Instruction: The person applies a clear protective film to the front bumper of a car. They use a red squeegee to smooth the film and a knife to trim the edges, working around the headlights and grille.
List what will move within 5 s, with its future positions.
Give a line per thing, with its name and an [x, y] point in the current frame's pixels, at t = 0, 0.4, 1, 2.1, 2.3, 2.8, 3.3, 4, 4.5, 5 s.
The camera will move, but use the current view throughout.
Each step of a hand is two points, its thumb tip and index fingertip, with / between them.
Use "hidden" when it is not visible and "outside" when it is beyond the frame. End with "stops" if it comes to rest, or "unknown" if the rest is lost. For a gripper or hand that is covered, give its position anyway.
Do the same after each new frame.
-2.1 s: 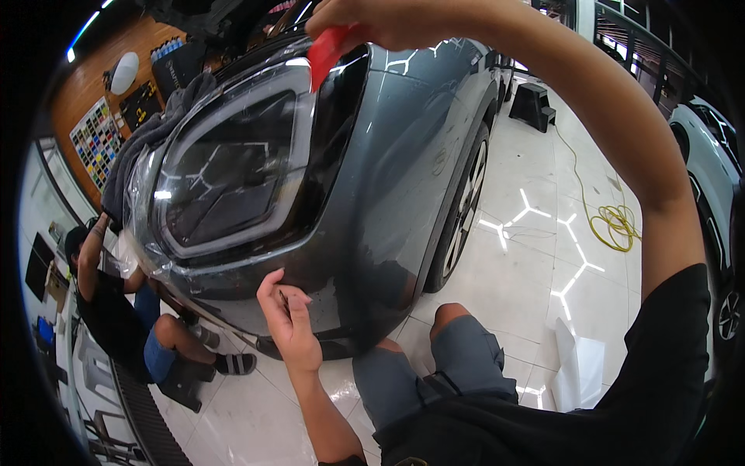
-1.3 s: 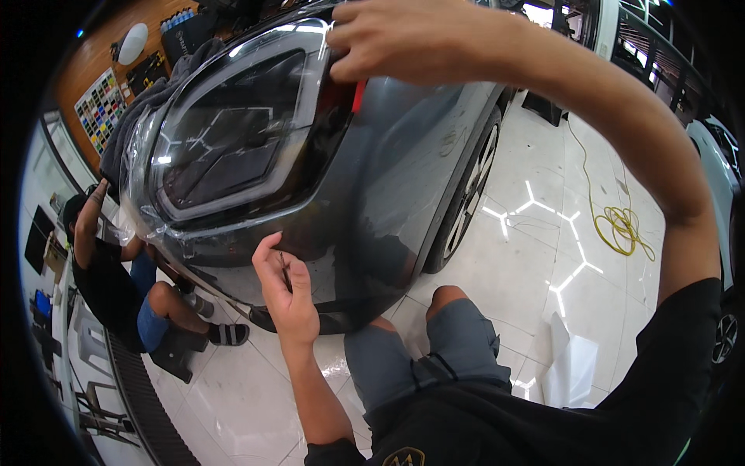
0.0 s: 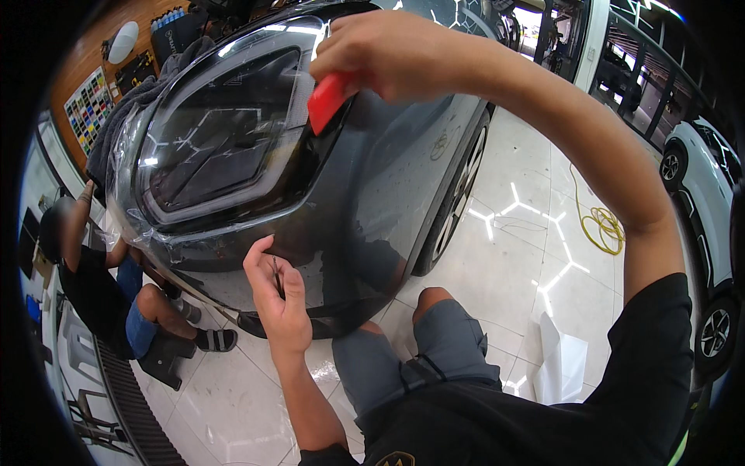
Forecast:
red squeegee: [328, 100] [326, 61] [303, 191] [257, 200] [242, 161] [240, 204] [243, 195] [261, 208] [295, 189] [296, 189]
slim black and blue knife: [279, 281] [276, 271] [282, 274] [287, 269] stops
right hand: [358, 74]/[334, 81] [361, 51]/[323, 48] [355, 154]/[326, 155] [295, 193]/[281, 186] [273, 171]/[263, 156] [273, 197]/[263, 184] [271, 185]/[255, 172] [298, 188]/[287, 180] [336, 156]/[310, 157] [327, 158]/[308, 158]

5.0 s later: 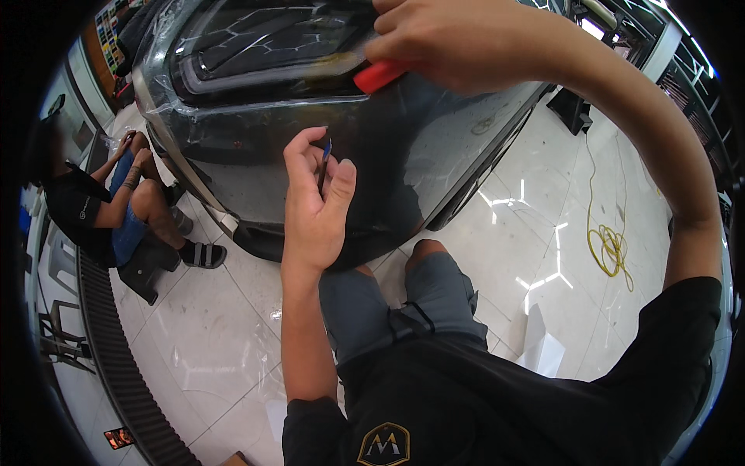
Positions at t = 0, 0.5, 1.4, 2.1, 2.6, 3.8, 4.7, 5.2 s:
red squeegee: [380, 76] [330, 23] [256, 46] [200, 91] [329, 336] [238, 365] stops
slim black and blue knife: [324, 163] [326, 161] [334, 163] [335, 172] [290, 216] [400, 151] [470, 141] [413, 139]
left hand: [345, 160]/[326, 132] [356, 160]/[324, 133] [364, 168]/[329, 142] [369, 180]/[330, 152] [313, 204]/[325, 190] [292, 173]/[272, 133] [206, 147]/[207, 110] [217, 144]/[216, 108]
right hand: [423, 57]/[400, 51] [360, 36]/[357, 27] [288, 59]/[284, 46] [223, 95]/[220, 85] [420, 316]/[367, 312] [425, 178]/[403, 151] [466, 163]/[461, 139] [406, 168]/[406, 132]

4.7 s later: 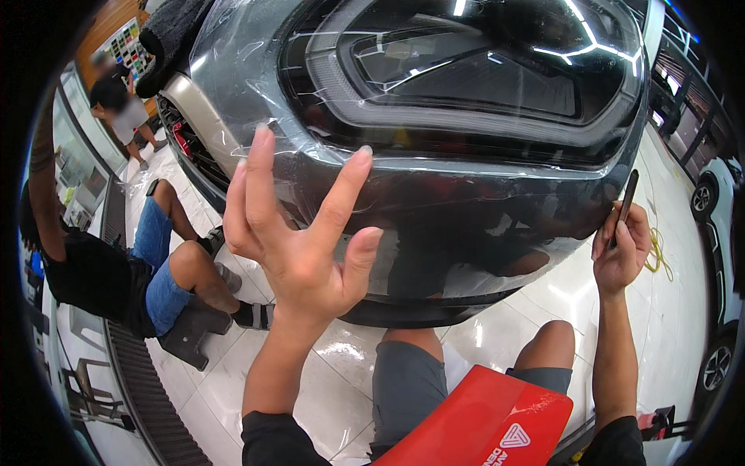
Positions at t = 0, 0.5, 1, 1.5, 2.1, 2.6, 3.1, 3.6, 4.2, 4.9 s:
slim black and blue knife: [625, 204] [615, 215] [548, 177] [539, 166] [527, 165] [522, 171] [522, 212] [521, 334] [520, 326] [553, 350]
clear protective film: [419, 111] [419, 111] [419, 111] [419, 111] [402, 99] stops
left hand: [378, 227]/[352, 159] [387, 219]/[374, 159] [385, 226]/[362, 153] [312, 204]/[253, 131] [274, 139]/[278, 166] [264, 126]/[260, 167] [297, 133]/[260, 131] [315, 153]/[297, 173] [294, 148]/[284, 166] [291, 141]/[289, 162]
right hand: [624, 226]/[615, 201] [604, 243]/[607, 209] [576, 207]/[555, 176] [572, 198]/[550, 165] [557, 194]/[533, 163] [553, 201]/[529, 174] [538, 252]/[523, 225] [520, 346]/[520, 339] [518, 339]/[515, 334] [559, 363]/[566, 349]

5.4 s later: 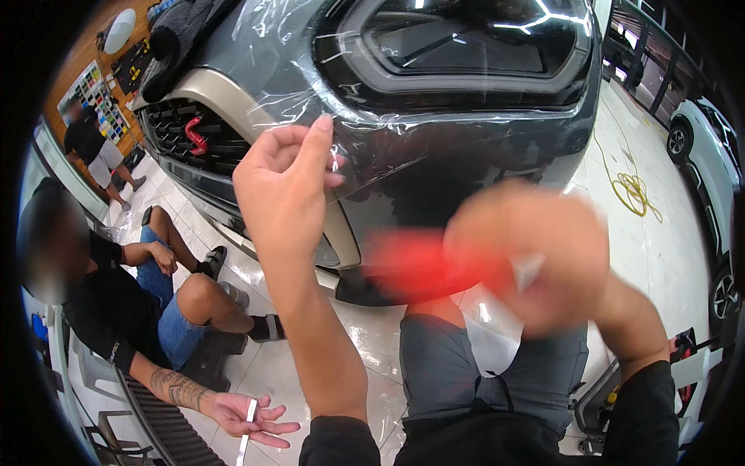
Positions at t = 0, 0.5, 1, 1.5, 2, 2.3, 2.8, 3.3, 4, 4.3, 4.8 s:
red squeegee: [431, 263] [381, 80] [398, 47] [396, 52] [405, 72] [418, 34] [414, 89] outside [326, 463] [541, 366] [472, 390]
clear protective film: [402, 82] [370, 120] [386, 106] [385, 103] [382, 105] [397, 89] [388, 58] [400, 61] [408, 70] [404, 81] [395, 79]
left hand: [323, 117]/[319, 138] [321, 123]/[322, 144] [321, 121]/[322, 142] [316, 121]/[321, 139] [309, 121]/[317, 140] [313, 122]/[317, 140] [314, 122]/[316, 139] [333, 115]/[337, 138] [322, 128]/[326, 144] [304, 135]/[309, 146] [291, 134]/[294, 143]
right hand: [478, 274]/[470, 241] [407, 100]/[396, 65] [418, 72]/[416, 54] [414, 79]/[408, 49] [439, 82]/[425, 56] [442, 58]/[442, 47] [452, 97]/[432, 73] outside outside/[369, 457] [544, 373]/[541, 358] [560, 343]/[567, 318]

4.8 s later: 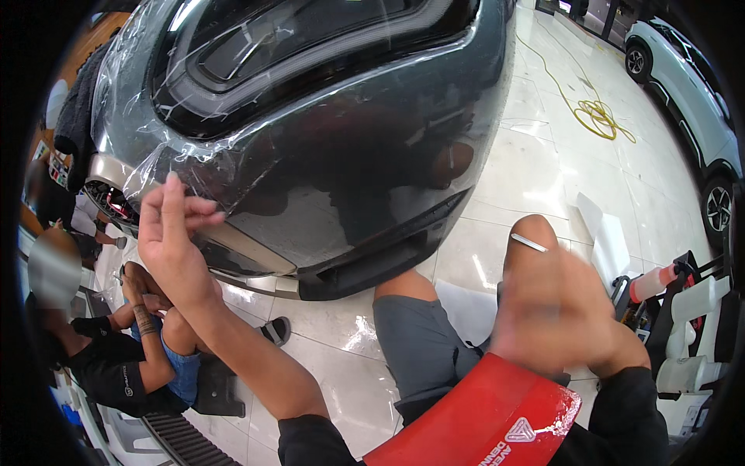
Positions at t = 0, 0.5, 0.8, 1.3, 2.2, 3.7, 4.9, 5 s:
slim black and blue knife: [530, 243] [540, 253] [513, 156] [351, 80] [297, 114] [326, 105] [372, 85] [375, 84]
clear protective film: [262, 82] [264, 94] stops
left hand: [173, 181]/[184, 184] [187, 192]/[166, 191] [205, 216]/[151, 213] [263, 205]/[221, 154] [260, 209]/[221, 153] [256, 212]/[213, 159] [249, 210]/[202, 158] [250, 209]/[204, 156]
right hand: [511, 320]/[510, 294] [563, 260]/[559, 254] [547, 174]/[521, 154] [394, 92]/[377, 73] [350, 117]/[325, 113] [387, 99]/[367, 94] [446, 79]/[418, 66] [450, 78]/[422, 66]

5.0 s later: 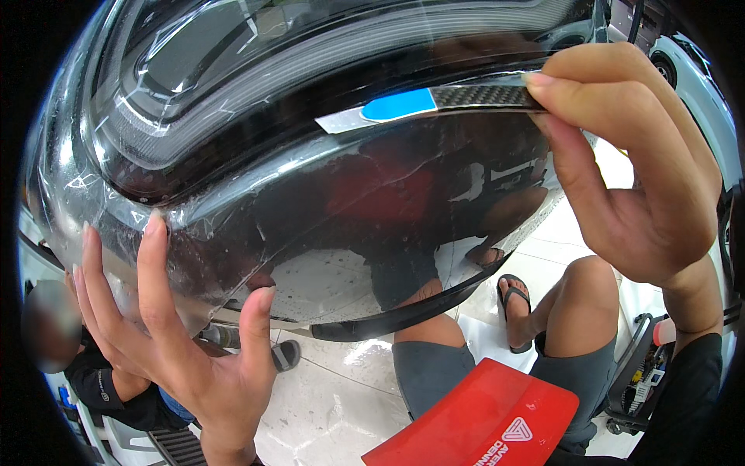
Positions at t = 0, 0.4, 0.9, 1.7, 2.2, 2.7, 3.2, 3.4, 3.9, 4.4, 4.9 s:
slim black and blue knife: [442, 99] [462, 94] [487, 93] [517, 91] [537, 88] [546, 86] [563, 79] [565, 81] [583, 67] [597, 60] [596, 52]
left hand: [243, 286]/[158, 223] [243, 288]/[155, 223] [242, 296]/[149, 240] [237, 301]/[142, 249] [263, 316]/[136, 248] [261, 323]/[130, 257] [254, 325]/[123, 263] [245, 339]/[113, 281] unknown
right hand: [571, 114]/[546, 89] [584, 112]/[559, 82] [604, 112]/[584, 86] [616, 108]/[607, 85] [626, 106]/[616, 82] [634, 104]/[623, 78] [636, 101]/[628, 78] [644, 96]/[640, 74] [649, 79]/[652, 62] [649, 64]/[654, 52] [642, 54]/[648, 45]

